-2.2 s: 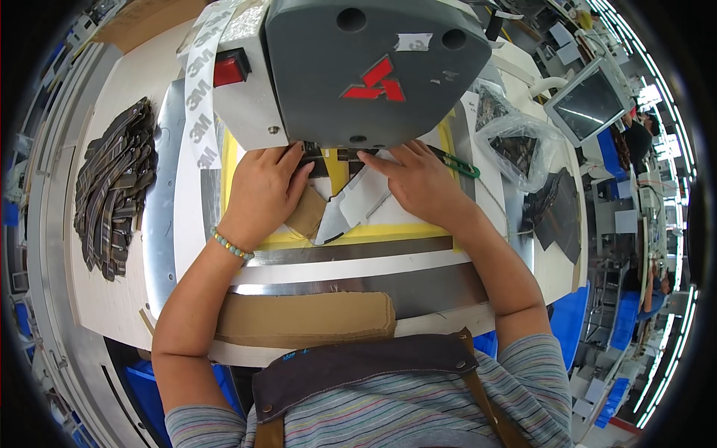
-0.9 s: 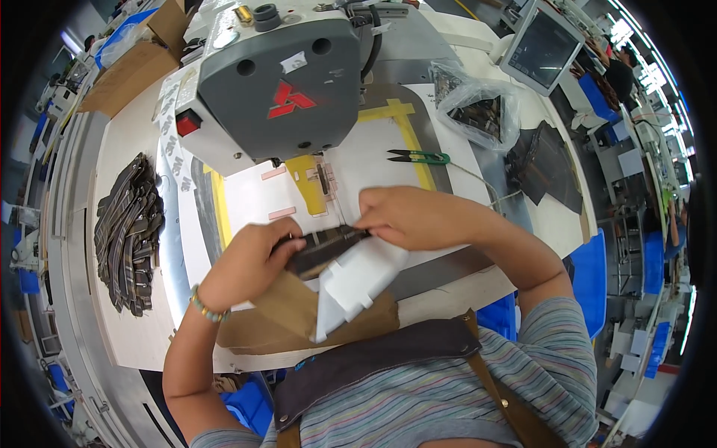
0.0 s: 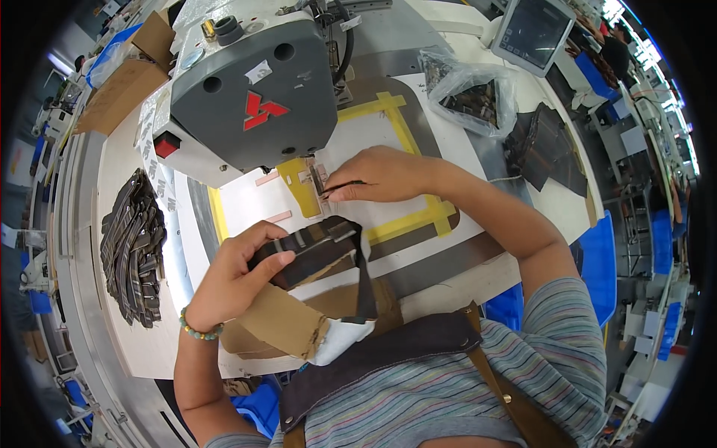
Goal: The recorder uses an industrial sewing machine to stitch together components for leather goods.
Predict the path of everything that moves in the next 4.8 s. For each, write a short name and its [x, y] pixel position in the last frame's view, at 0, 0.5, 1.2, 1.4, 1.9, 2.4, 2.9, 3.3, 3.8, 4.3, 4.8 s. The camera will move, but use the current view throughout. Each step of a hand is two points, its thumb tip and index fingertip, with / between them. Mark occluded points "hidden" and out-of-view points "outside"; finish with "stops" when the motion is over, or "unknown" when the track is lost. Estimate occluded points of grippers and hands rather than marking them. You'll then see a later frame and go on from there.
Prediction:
sewn loop of plaid, tan and white panels: [310, 280] [307, 279] [607, 260] hidden hidden hidden hidden hidden hidden hidden hidden
green thread snips: [350, 185] [376, 164] [394, 151] stops
stack of tan fabric strips: [317, 310] [317, 310] [317, 310] [318, 301] [303, 302] [292, 314] [290, 305] [305, 280] [302, 279] [303, 277] [295, 276]
left hand: [289, 255]/[288, 248] [283, 255]/[284, 247] [342, 328]/[332, 278] [332, 301]/[310, 245] [310, 305]/[284, 260] [294, 305]/[263, 304] [293, 308]/[262, 293] [259, 316]/[247, 290] [255, 277]/[244, 248] [324, 286]/[321, 237] [341, 297]/[346, 249]
right hand: [336, 202]/[327, 194] [366, 181]/[358, 150] [619, 201]/[626, 183] [542, 200]/[544, 173] [347, 298]/[324, 261] [335, 292]/[314, 264] [308, 324]/[285, 289] [350, 266]/[326, 242] [368, 265]/[360, 245] [391, 293]/[392, 290] [394, 336]/[402, 339]

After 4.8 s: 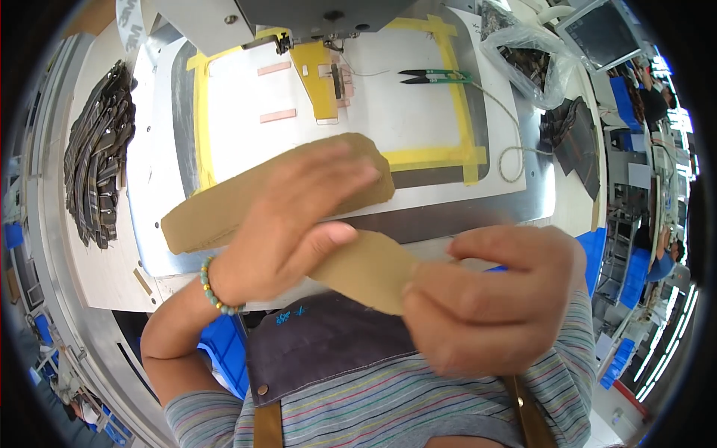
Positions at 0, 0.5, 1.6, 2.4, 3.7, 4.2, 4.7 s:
single tan fabric strip: [361, 269] [129, 239] [248, 109] [249, 106] [236, 105] stops
left hand: [349, 231]/[362, 169] [112, 209]/[103, 196] [269, 89]/[267, 86] [270, 86]/[264, 88] [240, 146]/[235, 98] [109, 93]/[102, 88] [113, 86]/[110, 85]
right hand: [423, 300]/[433, 306] [415, 186]/[399, 144] [368, 97]/[357, 52] [378, 82]/[369, 70] [369, 129]/[345, 97] [375, 119]/[351, 84] [374, 118]/[355, 86]

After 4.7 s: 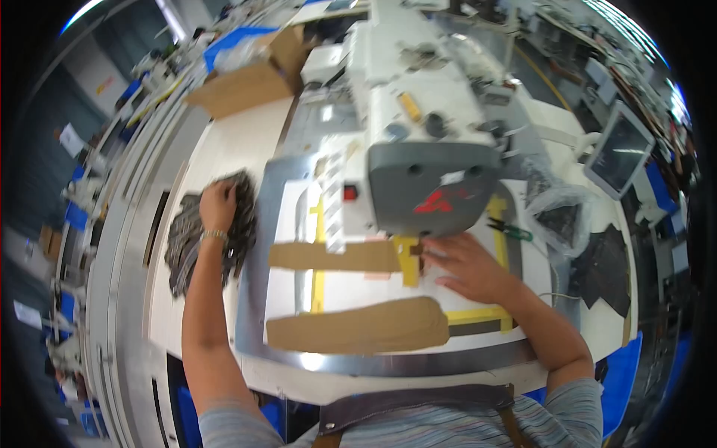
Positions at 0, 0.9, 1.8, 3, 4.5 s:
dark plaid zipper strip: hidden [327, 348] [358, 343] [357, 257] [361, 255]
left hand: [232, 190]/[229, 187] [354, 347]/[349, 328] [351, 335]/[351, 330] [353, 250]/[344, 248] [369, 291]/[378, 259]
right hand: [437, 282]/[427, 258] [365, 347]/[349, 327] [406, 335]/[400, 312] [431, 285]/[420, 263] [424, 289]/[415, 268]

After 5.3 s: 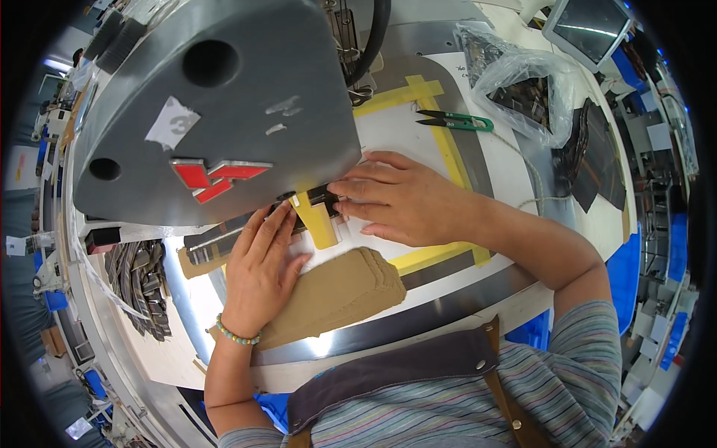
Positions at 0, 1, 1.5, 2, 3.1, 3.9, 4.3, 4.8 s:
small dark fabric tab: hidden hidden hidden hidden hidden [351, 261] [322, 195] [330, 184]
left hand: [299, 257]/[290, 213] [298, 263]/[295, 215] [300, 263]/[295, 219] [304, 262]/[297, 215] [307, 277]/[305, 232] [335, 251]/[339, 249] [303, 241]/[298, 222] [329, 252]/[316, 199]
right hand: [365, 233]/[341, 209] [368, 244]/[341, 215] [366, 242]/[343, 212] [368, 238]/[343, 205] [526, 107]/[516, 89] [385, 270]/[361, 262] [352, 211]/[344, 204] [356, 214]/[345, 199]

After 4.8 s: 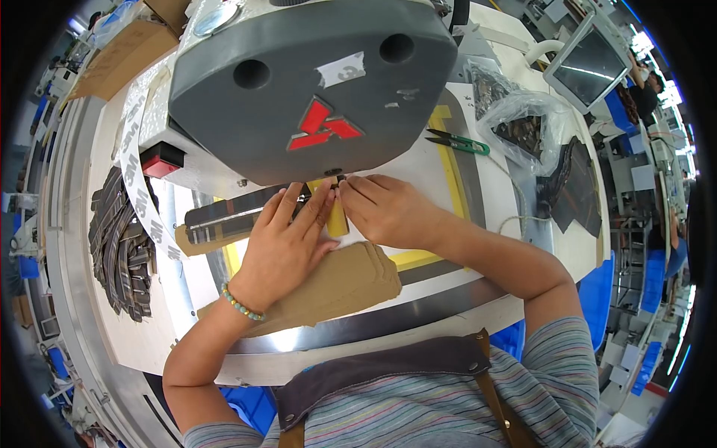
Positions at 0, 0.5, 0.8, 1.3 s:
right hand: [360, 212]/[352, 197] [365, 236]/[352, 199] [363, 236]/[350, 200] [369, 205]/[366, 162]

